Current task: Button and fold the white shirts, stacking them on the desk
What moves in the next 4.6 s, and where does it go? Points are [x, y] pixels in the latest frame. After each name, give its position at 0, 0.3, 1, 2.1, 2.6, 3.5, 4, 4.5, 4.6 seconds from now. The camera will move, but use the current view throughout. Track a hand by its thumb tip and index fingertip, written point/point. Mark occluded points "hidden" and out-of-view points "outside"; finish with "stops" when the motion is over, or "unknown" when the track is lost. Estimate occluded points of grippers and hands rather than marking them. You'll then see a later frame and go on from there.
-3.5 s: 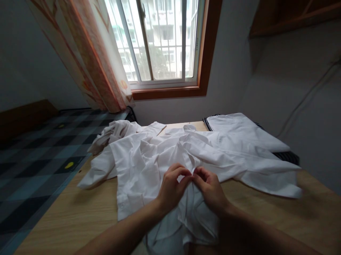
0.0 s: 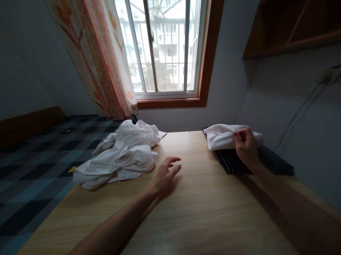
white short-sleeved shirt: [228, 137] [182, 175] [188, 189] [178, 190] [184, 186] [181, 188] [182, 187] [182, 184] [185, 185]
right hand: [233, 137]/[234, 140] [205, 194]/[207, 198] [215, 162]/[213, 165] [196, 173]/[188, 174] unknown

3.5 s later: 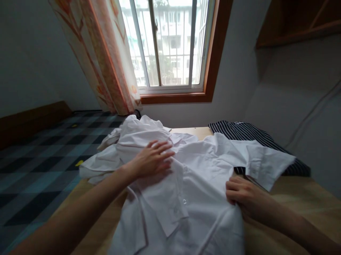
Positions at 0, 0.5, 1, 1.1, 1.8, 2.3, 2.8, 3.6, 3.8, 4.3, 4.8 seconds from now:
left hand: [166, 163]/[168, 154] [160, 162]/[148, 169] [104, 124]/[95, 132] [108, 129]/[101, 130] [187, 149]/[186, 150] [188, 149]/[184, 150] [188, 149]/[186, 151] [175, 143]/[176, 140] [180, 151]/[181, 149] [182, 154]/[182, 155] [184, 150]/[184, 150]
right hand: [235, 198]/[234, 209] [233, 179]/[227, 182] [184, 144]/[183, 142] [186, 143]/[184, 143] [188, 148]/[186, 149] [188, 149]/[186, 149] [189, 150]/[188, 150] [195, 145]/[194, 146] [192, 149]/[191, 148] [191, 151]/[190, 146] [187, 152]/[186, 151]

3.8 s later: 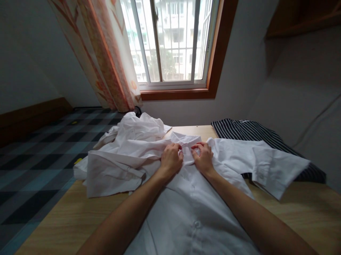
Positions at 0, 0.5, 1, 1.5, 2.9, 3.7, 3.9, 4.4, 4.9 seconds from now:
white short-sleeved shirt: [192, 186] [192, 185] [191, 185] [191, 185] [192, 193] [192, 190] [193, 190] [194, 192] [195, 194]
left hand: [180, 152]/[181, 150] [183, 155]/[183, 155] [185, 151]/[185, 151] [184, 152]/[184, 152] [180, 166]/[185, 160] [189, 161]/[191, 163] [189, 161]/[191, 163] [191, 163]/[194, 163] [190, 163]/[188, 163]
right hand: [194, 150]/[192, 148] [192, 151]/[191, 147] [188, 152]/[187, 152] [189, 152]/[189, 152] [202, 138]/[201, 140] [193, 162]/[192, 162] [194, 162]/[193, 162] [194, 162]/[193, 163] [203, 143]/[202, 145]

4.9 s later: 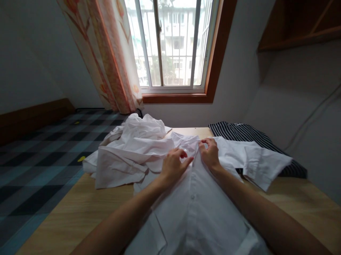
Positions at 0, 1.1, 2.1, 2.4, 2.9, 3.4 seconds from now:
left hand: [189, 158]/[187, 158] [189, 162]/[191, 164] [192, 161]/[194, 164] [188, 164]/[191, 161] [181, 153]/[182, 151] [196, 164]/[192, 164]
right hand: [200, 141]/[200, 143] [193, 161]/[193, 162] [194, 161]/[193, 163] [191, 162]/[192, 164] [207, 149]/[206, 151] [207, 148]/[207, 144]

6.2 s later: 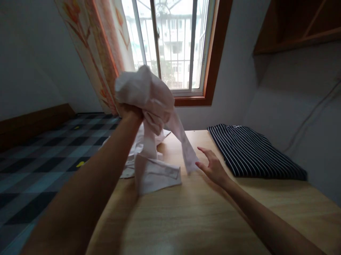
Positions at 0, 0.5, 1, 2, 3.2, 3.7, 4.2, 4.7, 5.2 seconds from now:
black striped shirt: [251, 152] [251, 152] [248, 150] [204, 172] [207, 173] [210, 175] [202, 180] [201, 185] [195, 182]
right hand: [197, 161]/[197, 148] [196, 168]/[195, 155] [245, 147]/[254, 145] [222, 194]/[221, 192] [225, 148]/[228, 141] [232, 155]/[232, 156] [264, 168]/[264, 166] [226, 174]/[227, 179] [226, 171]/[213, 161]

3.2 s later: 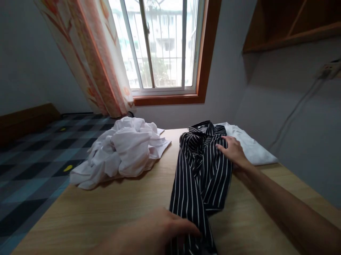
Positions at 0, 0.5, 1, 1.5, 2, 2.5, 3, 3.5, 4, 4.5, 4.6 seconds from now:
black striped shirt: [200, 170] [202, 172] [193, 177] [193, 182] [186, 179] [190, 187] [190, 183] stops
right hand: [217, 144]/[220, 138] [223, 151]/[223, 152] [253, 162]/[253, 160] [218, 169]/[219, 174] [217, 166]/[206, 157] [192, 150]/[192, 152] [192, 148]/[191, 149] [194, 147]/[194, 146] [191, 149]/[191, 150] stops

